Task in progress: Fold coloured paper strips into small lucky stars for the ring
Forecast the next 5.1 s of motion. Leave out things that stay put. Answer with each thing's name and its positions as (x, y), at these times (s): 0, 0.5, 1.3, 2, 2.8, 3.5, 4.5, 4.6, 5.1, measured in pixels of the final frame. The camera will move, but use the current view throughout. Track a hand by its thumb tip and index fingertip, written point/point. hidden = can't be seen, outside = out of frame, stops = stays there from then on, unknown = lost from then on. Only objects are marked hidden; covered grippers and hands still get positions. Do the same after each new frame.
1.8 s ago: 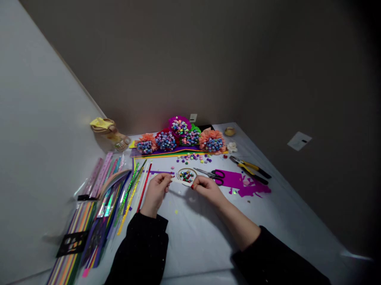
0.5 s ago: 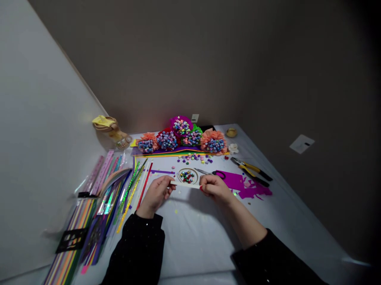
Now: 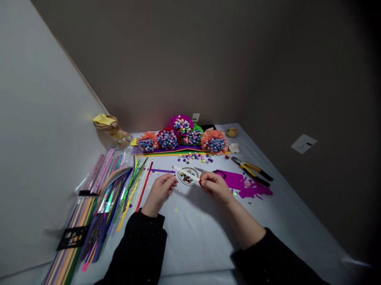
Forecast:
red and white paper strip: (190, 176) (184, 184) (183, 187) (190, 190) (188, 187) (179, 178) (188, 183) stops
left hand: (176, 179)/(176, 182) (188, 186)/(189, 190) (188, 186)/(189, 190) (184, 186)/(185, 192) (186, 187)/(192, 185) (178, 180)/(179, 183) (187, 186)/(188, 189) stops
right hand: (201, 183)/(202, 186) (191, 188)/(193, 191) (191, 189)/(193, 192) (190, 187)/(190, 191) (189, 187)/(192, 191) (198, 182)/(199, 176) (192, 185)/(193, 189) stops

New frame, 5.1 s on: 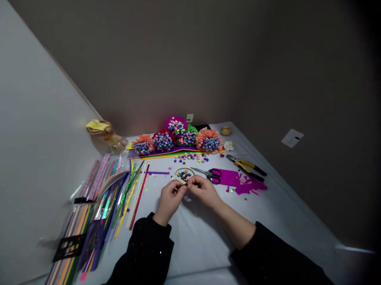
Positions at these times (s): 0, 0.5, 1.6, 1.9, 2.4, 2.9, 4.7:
red and white paper strip: (186, 184) (184, 183) (184, 183) (182, 185) (189, 191) (185, 185) (186, 183)

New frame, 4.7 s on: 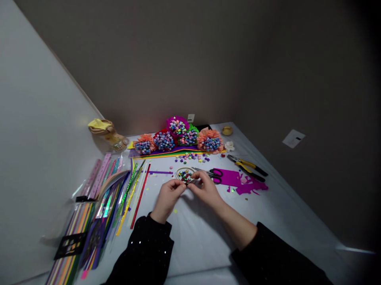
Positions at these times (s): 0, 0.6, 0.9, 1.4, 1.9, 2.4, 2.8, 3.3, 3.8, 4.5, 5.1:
red and white paper strip: (187, 183) (188, 184) (185, 184) (184, 185) (187, 184) (186, 186) (189, 191) (186, 184) stops
right hand: (190, 184)/(191, 180) (191, 184)/(190, 186) (188, 187)/(187, 184) (188, 188)/(185, 186) (189, 185)/(190, 188) (190, 186)/(191, 189) (191, 189)/(192, 191) (187, 186)/(190, 190) (187, 187)/(190, 191) (192, 183)/(193, 185) (191, 186)/(190, 187)

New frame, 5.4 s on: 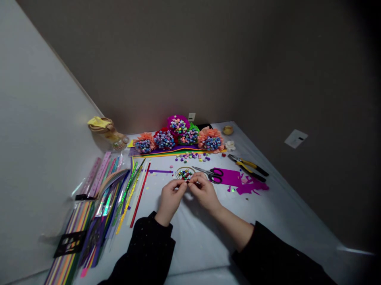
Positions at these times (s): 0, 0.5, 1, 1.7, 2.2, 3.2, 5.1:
red and white paper strip: (188, 183) (187, 184) (188, 183) (176, 180) (177, 180) (176, 180) (170, 179)
black-handled scissors: (210, 174) (210, 174) (210, 174) (211, 176) (189, 202) (189, 202) (217, 179)
left hand: (185, 184)/(187, 184) (185, 186)/(188, 187) (186, 184)/(188, 186) (176, 179)/(177, 182) (175, 180)/(177, 182) (176, 179)/(178, 182) (170, 181)/(169, 182)
right hand: (190, 184)/(190, 186) (190, 186)/(190, 188) (189, 183)/(189, 185) (217, 180)/(219, 179) (186, 210)/(193, 206) (188, 210)/(194, 209) unknown

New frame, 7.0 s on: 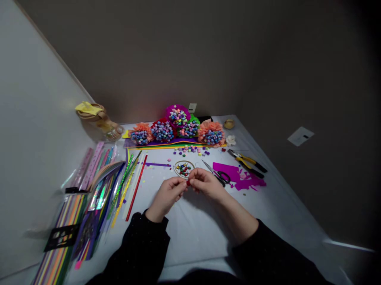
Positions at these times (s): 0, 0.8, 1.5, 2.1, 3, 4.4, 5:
left hand: (186, 183)/(187, 188) (182, 181)/(183, 185) (183, 182)/(184, 185) (184, 182)/(185, 186) (184, 182)/(185, 186) (180, 180)/(186, 177) (182, 181)/(188, 180)

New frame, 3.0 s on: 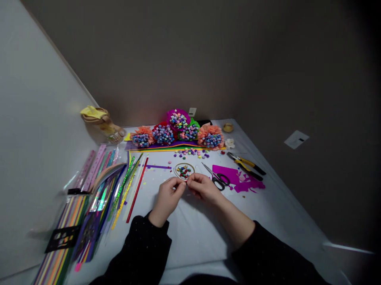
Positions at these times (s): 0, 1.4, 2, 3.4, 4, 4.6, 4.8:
left hand: (184, 183)/(185, 187) (181, 182)/(186, 178) stops

